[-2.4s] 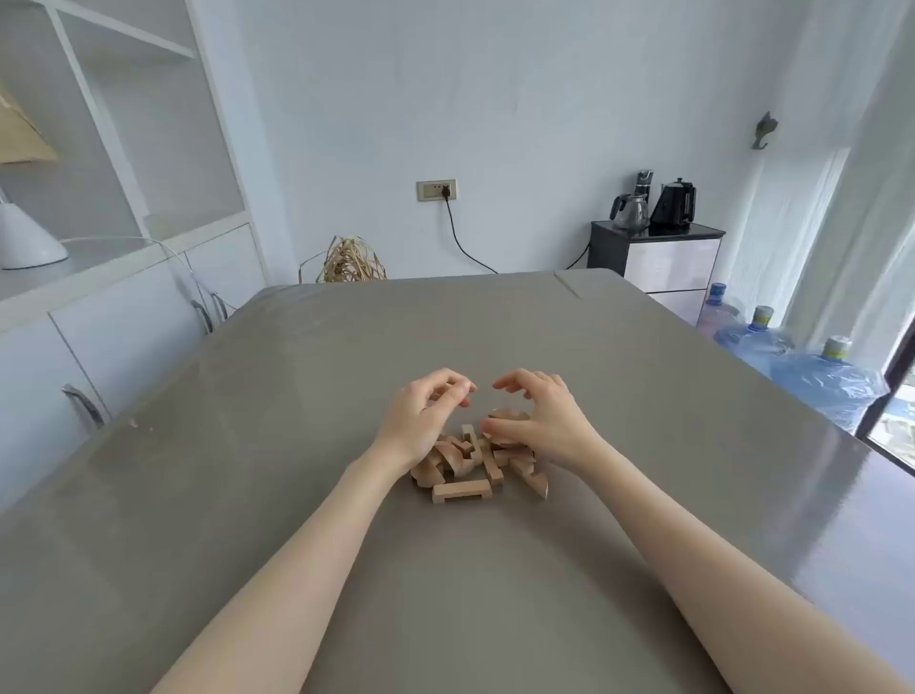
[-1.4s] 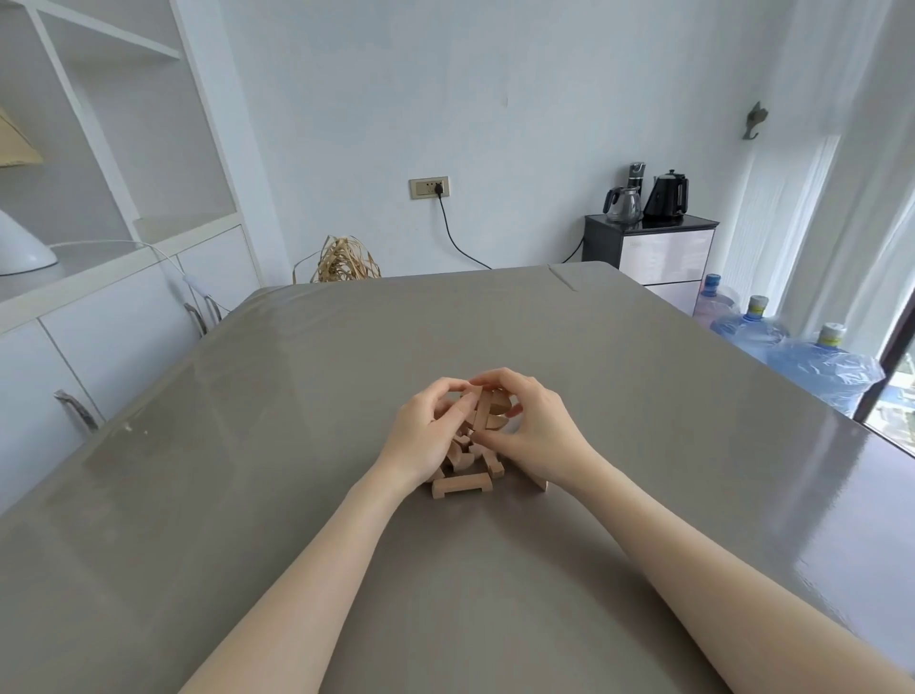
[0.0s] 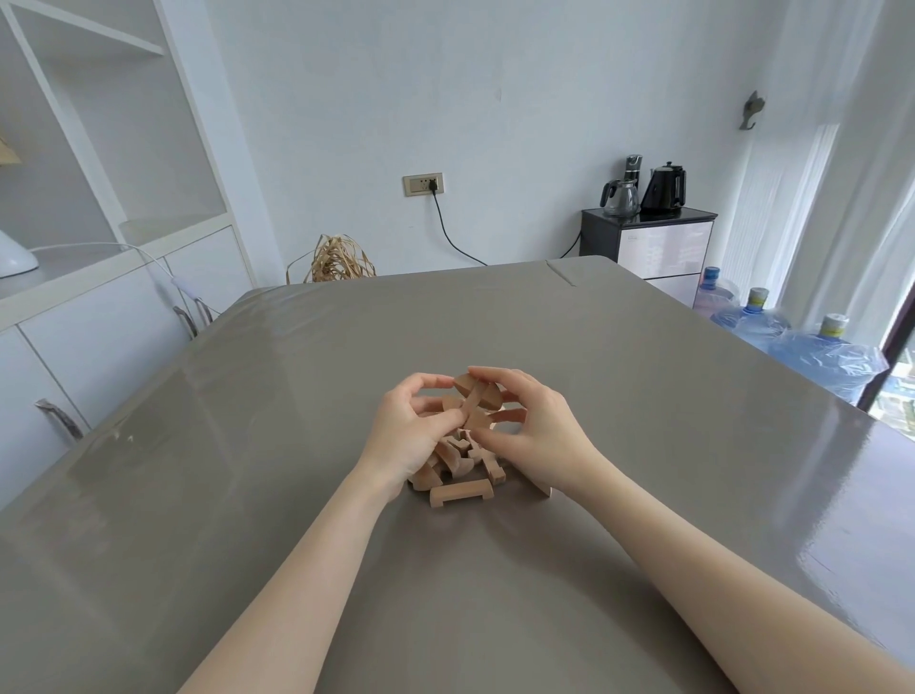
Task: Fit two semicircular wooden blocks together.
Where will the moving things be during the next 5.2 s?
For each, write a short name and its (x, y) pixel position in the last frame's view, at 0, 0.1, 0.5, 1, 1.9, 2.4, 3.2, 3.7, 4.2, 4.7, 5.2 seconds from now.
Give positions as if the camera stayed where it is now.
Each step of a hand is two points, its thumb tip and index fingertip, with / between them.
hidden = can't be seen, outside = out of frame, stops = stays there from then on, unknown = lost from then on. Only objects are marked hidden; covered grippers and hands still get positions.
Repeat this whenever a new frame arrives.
semicircular notched wooden block: (456, 411) (455, 408) (457, 410) (468, 417) (453, 429) (458, 425) (460, 400) (456, 398) (458, 399) (450, 390) hidden
left hand: (466, 409)/(457, 383) (465, 406)/(452, 382) (460, 413)/(446, 392) (459, 397)/(463, 388) (460, 405)/(459, 398) (461, 397)/(441, 375) (473, 397)/(451, 370) (461, 388)/(439, 393) (482, 397)/(469, 380) (476, 382)/(486, 372) (471, 400)/(487, 393)
right hand: (472, 427)/(465, 369) (473, 416)/(469, 369) (482, 412)/(479, 382) (493, 405)/(488, 385) (463, 425)/(465, 402) (473, 423)/(471, 402) (481, 403)/(481, 391) (481, 401)/(481, 397) (489, 401)/(479, 398) (489, 391)/(480, 388) (486, 405)/(482, 402)

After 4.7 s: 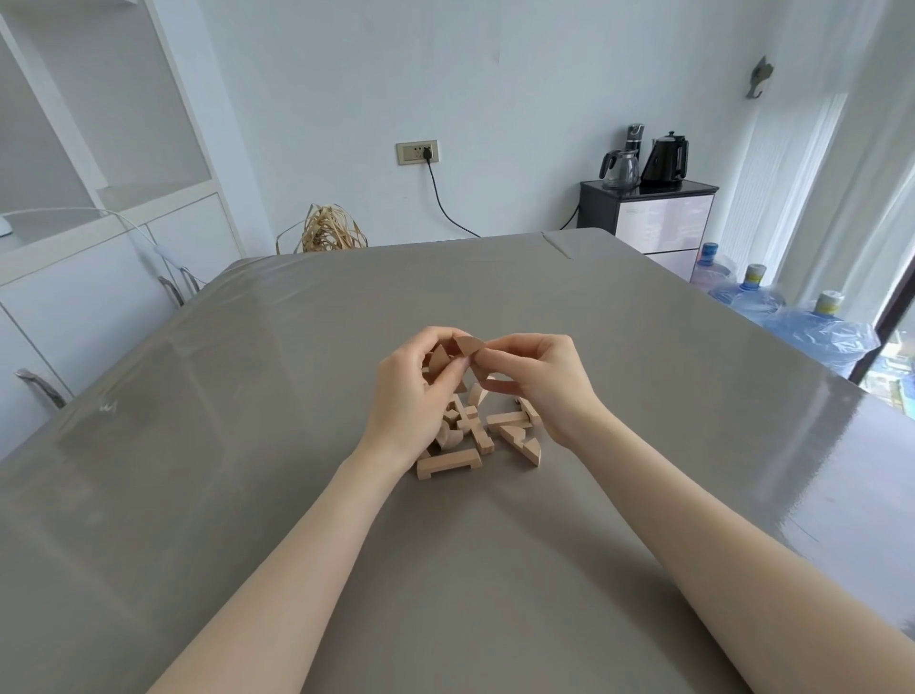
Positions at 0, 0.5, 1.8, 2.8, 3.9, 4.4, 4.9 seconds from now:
semicircular notched wooden block: (466, 346) (468, 363) (424, 348) (464, 360) (466, 368) stops
semicircular notched wooden block: (437, 359) hidden (427, 380) (475, 400) (486, 407) hidden hidden
straight notched wooden bar: (449, 461) (449, 461) (447, 439) (470, 384) (477, 394) (470, 390) (470, 393)
left hand: (464, 352)/(475, 341) (460, 370)/(476, 363) (420, 366)/(428, 356) (457, 375)/(478, 364) (481, 386)/(482, 377) (479, 380)/(473, 372) (481, 382)/(469, 375)
right hand: (478, 360)/(469, 358) (475, 375)/(471, 372) (467, 437)/(458, 431) (482, 357)/(484, 360) (473, 363)/(475, 362) (475, 369)/(475, 376) (480, 370)/(471, 375)

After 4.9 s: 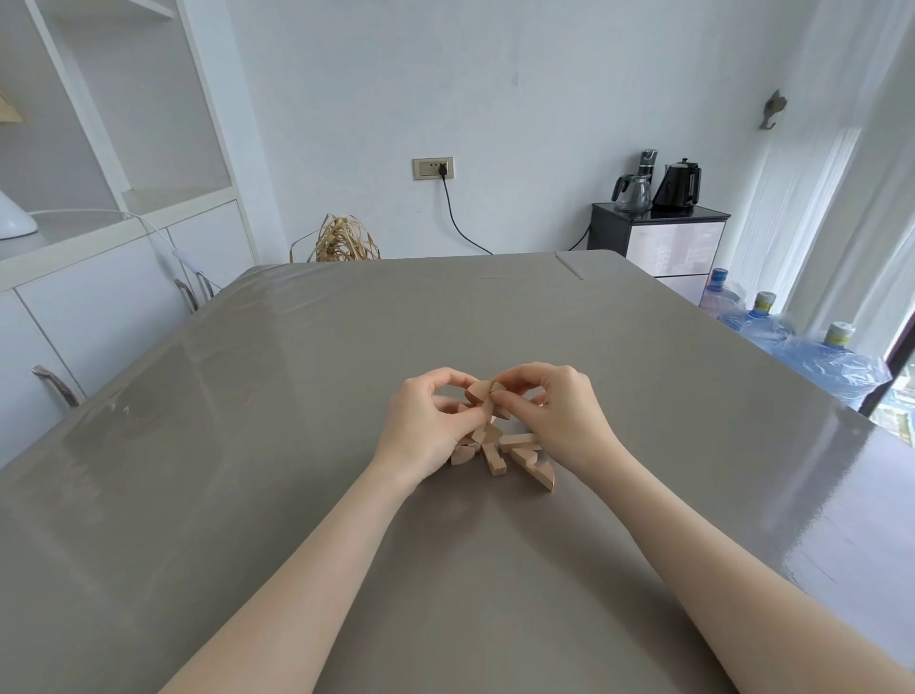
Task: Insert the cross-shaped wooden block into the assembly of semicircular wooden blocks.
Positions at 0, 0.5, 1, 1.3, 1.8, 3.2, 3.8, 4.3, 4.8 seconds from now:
semicircular notched wooden block: (480, 391) (456, 385) (433, 371) (435, 376) (441, 386) (455, 395) (455, 397) (457, 396) (448, 391)
straight notched wooden bar: (485, 412) (451, 397) (433, 386) (436, 389) (442, 399) (454, 402) (455, 403) (457, 402) (442, 397)
semicircular notched wooden block: (463, 452) (463, 452) (463, 452) (446, 451) (459, 440) (452, 427) (456, 429) (461, 426) (446, 416)
left hand: (497, 402)/(485, 394) (464, 387)/(455, 381) (437, 377)/(427, 367) (438, 389)/(433, 369) (442, 403)/(444, 384) (456, 410)/(457, 398) (461, 408)/(457, 408) (467, 405)/(459, 403) (448, 401)/(442, 396)
right hand: (496, 390)/(486, 394) (505, 405)/(489, 406) (469, 426)/(468, 426) (437, 446)/(446, 441) (464, 441)/(460, 434) (461, 428)/(450, 413) (463, 429)/(456, 414) (462, 428)/(458, 410) (503, 384)/(484, 378)

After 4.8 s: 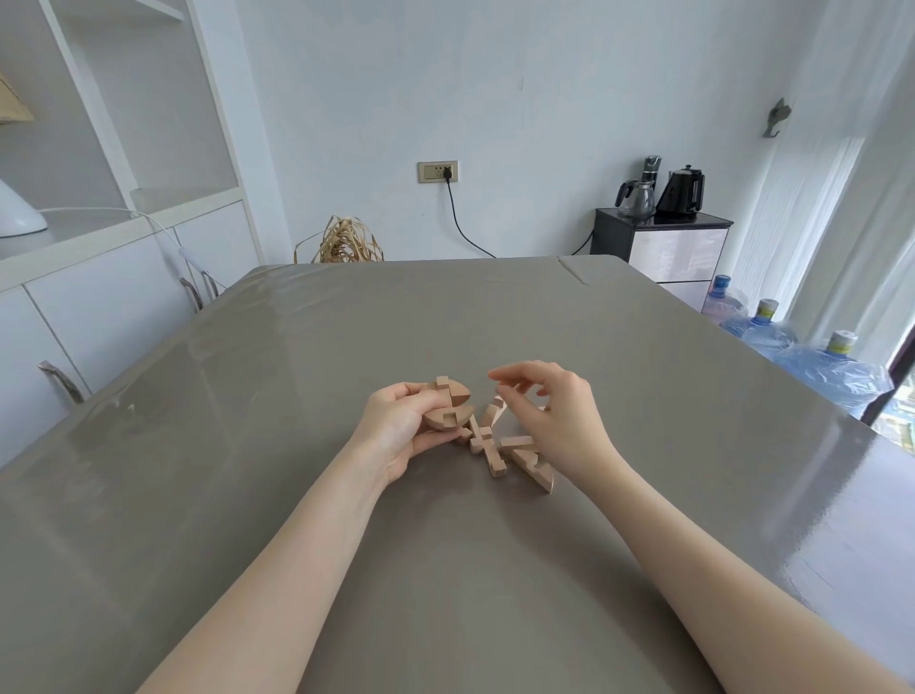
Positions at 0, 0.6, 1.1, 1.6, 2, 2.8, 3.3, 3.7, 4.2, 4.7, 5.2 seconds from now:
semicircular notched wooden block: (449, 416) (441, 414) (443, 419) (450, 425) (453, 427) (472, 430) (475, 427) (481, 429) (486, 425) stops
semicircular notched wooden block: (493, 412) (493, 412) (496, 416) (502, 420) (504, 403) (471, 391) (475, 387) (484, 390) stops
left hand: (451, 402)/(444, 397) (436, 400)/(436, 391) (437, 406)/(440, 393) (447, 412)/(452, 397) (449, 409)/(454, 397) (473, 400)/(473, 390) (477, 397)/(477, 386) (478, 401)/(490, 382) (476, 395)/(495, 377) (480, 392)/(485, 369) (484, 393)/(497, 378)
right hand: (505, 386)/(486, 380) (516, 401)/(480, 396) (521, 406)/(490, 406) (522, 409)/(496, 404) (520, 395)/(504, 391) (487, 400)/(481, 385) (492, 394)/(484, 383) (484, 395)/(481, 385) (490, 394)/(480, 380) (494, 394)/(497, 388) (494, 391)/(495, 387)

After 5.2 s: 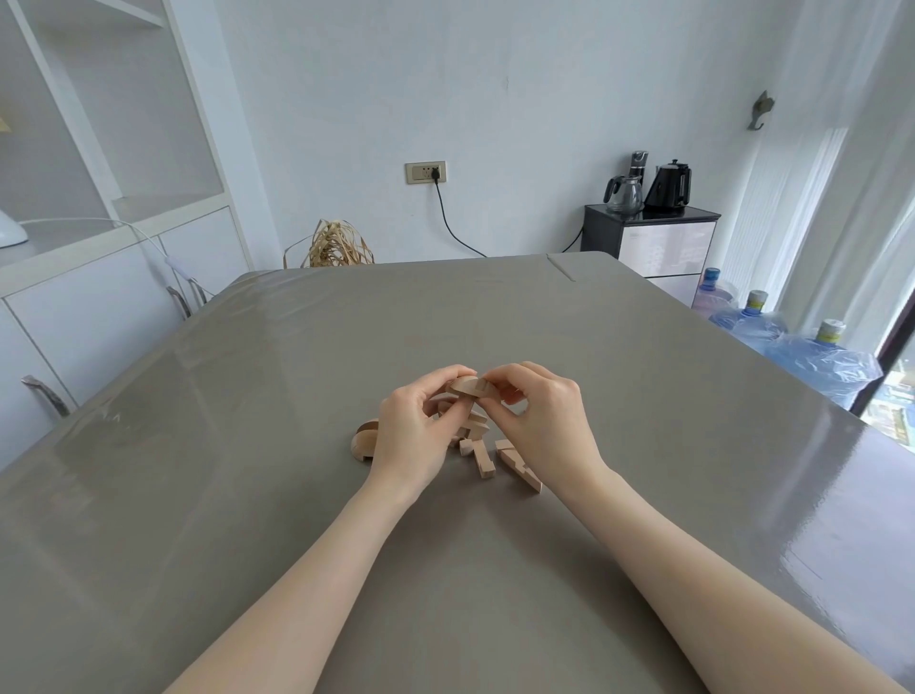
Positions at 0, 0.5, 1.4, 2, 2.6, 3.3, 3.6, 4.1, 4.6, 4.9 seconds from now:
semicircular notched wooden block: (476, 424) (474, 420) (476, 418) (473, 415) (456, 413) (468, 427) (467, 425) hidden hidden hidden
semicircular notched wooden block: (473, 386) (475, 385) (474, 384) (470, 380) (451, 377) (461, 387) (462, 385) (486, 381) (471, 389) (463, 389)
left hand: (470, 394)/(483, 379) (470, 391)/(474, 369) (471, 392)/(478, 375) (469, 388)/(476, 370) (452, 395)/(464, 383) (466, 405)/(473, 388) (464, 401)/(473, 385) (451, 384)/(463, 380) (462, 393)/(475, 385) (460, 403)/(478, 379)
right hand: (481, 392)/(482, 388) (481, 387)/(482, 387) (483, 389)/(481, 385) (480, 389)/(487, 378) (480, 383)/(482, 381) (479, 387)/(474, 380) (478, 386)/(473, 383) (498, 393)/(488, 378) (479, 396)/(466, 381) (472, 395)/(461, 376)

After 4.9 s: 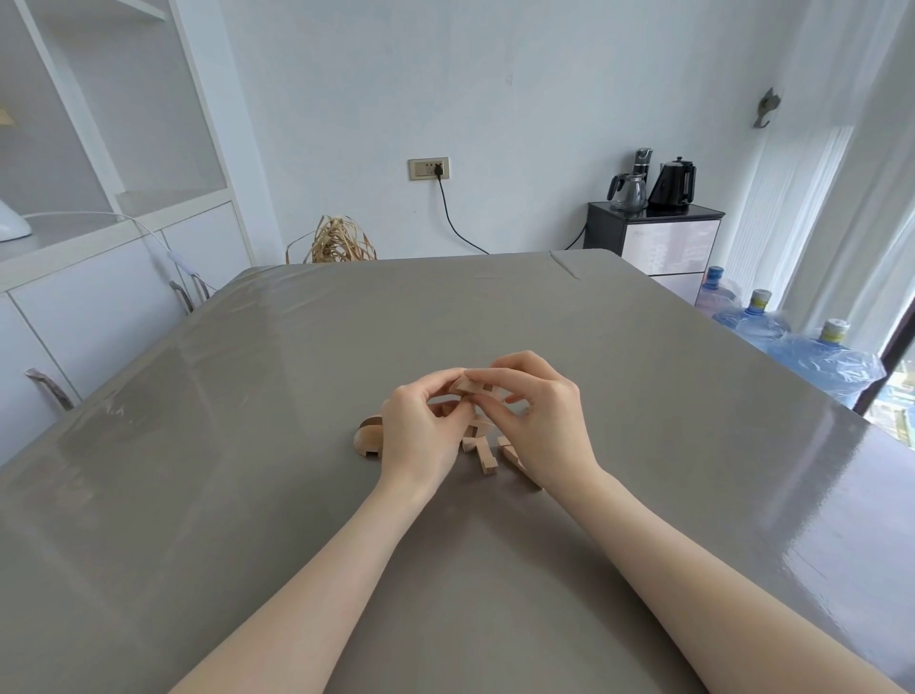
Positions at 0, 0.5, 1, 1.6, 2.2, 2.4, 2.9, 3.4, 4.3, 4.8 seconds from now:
semicircular notched wooden block: hidden (481, 419) (481, 418) (474, 433) (474, 434) (474, 435) (472, 436) (471, 436) (468, 434) (458, 424)
left hand: (464, 399)/(482, 375) (473, 393)/(484, 374) (472, 389)/(482, 373) (473, 412)/(484, 395) (476, 414)/(484, 399) (480, 413)/(486, 400) (478, 410)/(485, 400) (478, 414)/(485, 401) (471, 415)/(478, 402) (460, 408)/(469, 397)
right hand: (475, 391)/(464, 372) (483, 384)/(482, 374) (477, 381)/(476, 374) (479, 396)/(472, 384) (477, 393)/(474, 375) (476, 393)/(477, 369) (476, 392)/(478, 374) (476, 396)/(481, 373) (469, 396)/(479, 384) (476, 383)/(475, 377)

